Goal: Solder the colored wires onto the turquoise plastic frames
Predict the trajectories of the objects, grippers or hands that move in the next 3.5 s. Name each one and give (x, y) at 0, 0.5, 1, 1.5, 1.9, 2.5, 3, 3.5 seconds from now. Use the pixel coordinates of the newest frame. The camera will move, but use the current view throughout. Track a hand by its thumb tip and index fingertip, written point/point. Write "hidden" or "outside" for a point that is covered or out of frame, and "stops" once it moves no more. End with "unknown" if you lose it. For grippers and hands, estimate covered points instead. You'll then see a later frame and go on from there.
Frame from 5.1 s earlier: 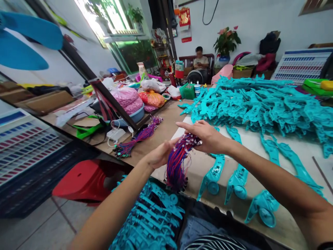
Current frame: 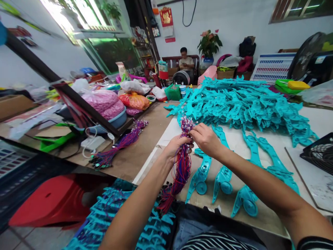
bundle of red and blue wires: (182, 167) (181, 166) (178, 173) (179, 174) (175, 170) (178, 171) stops
left hand: (194, 141)/(189, 138) (192, 141)/(191, 137) (194, 150)/(192, 147) (193, 150)/(190, 146) (181, 143)/(185, 136) (188, 144)/(188, 139) (186, 145)/(187, 137) (190, 144)/(187, 138)
right hand: (190, 134)/(190, 137) (195, 134)/(195, 136) (199, 123)/(199, 124) (200, 127)/(208, 129) (197, 141)/(199, 143) (185, 136)/(189, 139) (190, 138)/(190, 141) (191, 139)/(189, 139)

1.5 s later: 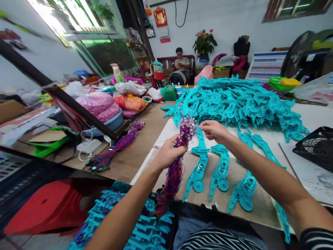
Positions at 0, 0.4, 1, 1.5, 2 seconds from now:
left hand: (188, 148)/(185, 145) (176, 142)/(180, 136) (183, 144)/(184, 139) (181, 144)/(183, 137) (184, 143)/(182, 138)
right hand: (195, 126)/(203, 128) (192, 140)/(194, 142) (180, 136)/(185, 138) (185, 137)/(186, 140) (187, 139)/(184, 139)

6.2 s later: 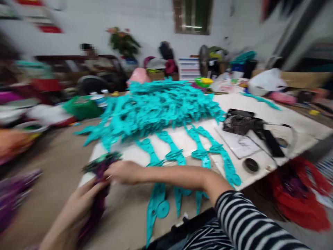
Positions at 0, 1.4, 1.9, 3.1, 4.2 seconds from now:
bundle of red and blue wires: (99, 198) (84, 218) (72, 228) (54, 226) (64, 235)
left hand: (123, 172)/(115, 179) (99, 188)/(101, 182) (94, 178)/(95, 182) (62, 189)/(53, 197) (94, 187)/(96, 185)
right hand: (112, 179)/(109, 180) (106, 176)/(105, 180) (100, 177)/(110, 173) (90, 187)/(103, 180) (94, 168)/(91, 171)

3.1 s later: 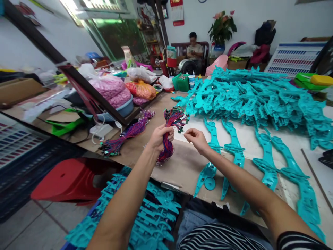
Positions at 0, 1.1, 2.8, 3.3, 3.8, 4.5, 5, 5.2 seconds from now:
bundle of red and blue wires: (167, 144) (166, 152) hidden hidden (172, 147) (135, 116) (156, 142) (157, 144)
left hand: (176, 128)/(169, 129) (182, 136)/(182, 136) unknown
right hand: (182, 135)/(186, 135) (187, 125)/(183, 125) outside unknown

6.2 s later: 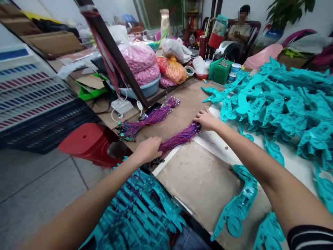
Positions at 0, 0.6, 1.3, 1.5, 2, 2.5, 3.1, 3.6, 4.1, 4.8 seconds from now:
bundle of red and blue wires: (178, 138) (184, 139) (175, 145) (176, 146) (179, 147) (178, 149) (173, 152) stops
single red and blue wire: hidden hidden hidden hidden hidden hidden (185, 186) (198, 182) (182, 183) (182, 183)
left hand: (159, 148)/(159, 146) (167, 159)/(168, 150) (155, 156)/(155, 151) (161, 156)/(161, 152) (164, 161)/(163, 156) (166, 163)/(168, 164) (181, 179)/(185, 173) (189, 198)/(192, 196) (167, 158)/(166, 158) (172, 161)/(172, 160)
right hand: (199, 124)/(192, 122) (214, 137)/(206, 133) (204, 140)/(198, 139) (192, 145)/(188, 143) (192, 161)/(187, 158) (186, 154)/(180, 149) (200, 151)/(196, 150) (207, 144)/(199, 138) (205, 143)/(202, 143) (201, 132)/(199, 133)

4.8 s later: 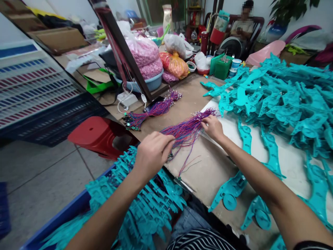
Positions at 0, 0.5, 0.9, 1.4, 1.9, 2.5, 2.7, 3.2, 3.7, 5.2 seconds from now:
single red and blue wire: (180, 146) hidden hidden hidden hidden hidden hidden hidden hidden (197, 95)
left hand: (174, 140)/(174, 141) (177, 153)/(179, 153) (179, 153)/(180, 154) (178, 154)/(180, 155) (182, 157)/(180, 157) (200, 122)/(201, 125) (202, 134)/(200, 131) (199, 126)/(199, 128) (203, 133)/(200, 129) (177, 67)/(200, 64)
right hand: (201, 122)/(199, 123) (203, 117)/(204, 121) (200, 114)/(201, 116) (198, 108)/(201, 109) (211, 112)/(212, 114) (213, 129)/(212, 130) (213, 131)/(212, 133) (210, 126)/(211, 128) (220, 125)/(221, 128) (201, 120)/(199, 116)

